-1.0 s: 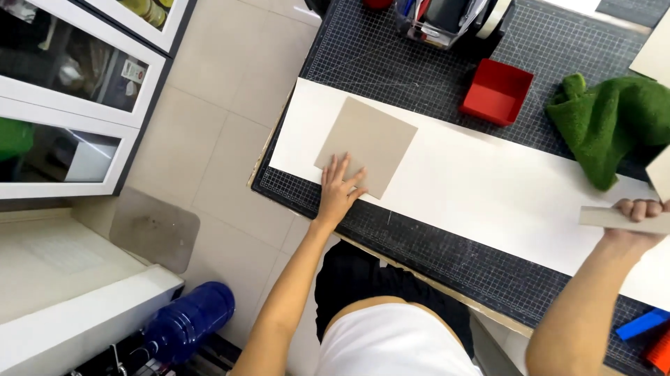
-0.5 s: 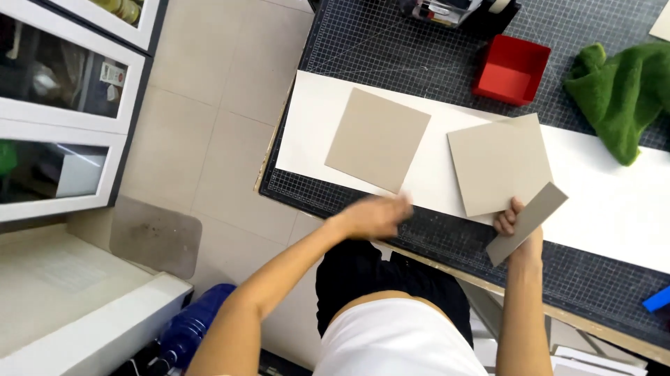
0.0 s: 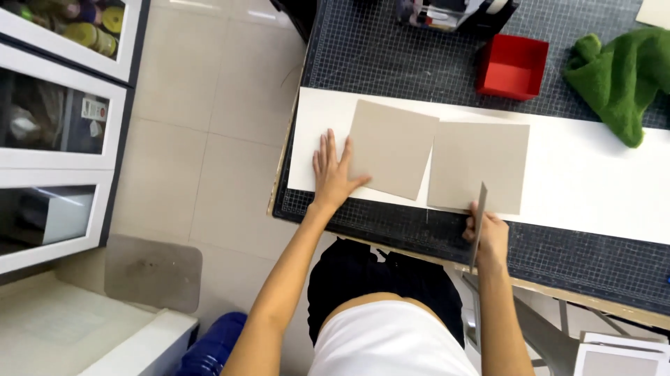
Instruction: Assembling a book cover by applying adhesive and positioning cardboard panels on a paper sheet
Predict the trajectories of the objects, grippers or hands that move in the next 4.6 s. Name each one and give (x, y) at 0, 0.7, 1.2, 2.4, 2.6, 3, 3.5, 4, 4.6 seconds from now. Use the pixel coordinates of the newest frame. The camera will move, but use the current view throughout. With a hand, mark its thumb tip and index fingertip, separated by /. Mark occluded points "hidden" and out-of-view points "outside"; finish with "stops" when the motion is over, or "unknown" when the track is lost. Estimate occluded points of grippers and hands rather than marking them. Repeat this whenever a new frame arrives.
square grey cardboard panel: (390, 149) (387, 148) (380, 143) (362, 147) stops
square grey cardboard panel: (478, 167) (502, 166) (502, 166) (502, 166) (502, 166) (501, 164) (472, 161) stops
narrow cardboard spine strip: (478, 227) (434, 177) (417, 179) (416, 151) stops
left hand: (372, 175)/(348, 136) (365, 169)/(354, 142) (270, 133)/(246, 124) (399, 195)/(402, 151) (398, 195)/(404, 155) (396, 196)/(403, 153) (395, 194)/(410, 162) stops
right hand: (475, 201)/(473, 212) (445, 155)/(439, 166) (399, 158)/(403, 144) (409, 156)/(433, 131) (407, 156)/(433, 131) (493, 167)/(563, 157) (467, 166)/(522, 162) (469, 162)/(521, 154) (469, 159)/(520, 153)

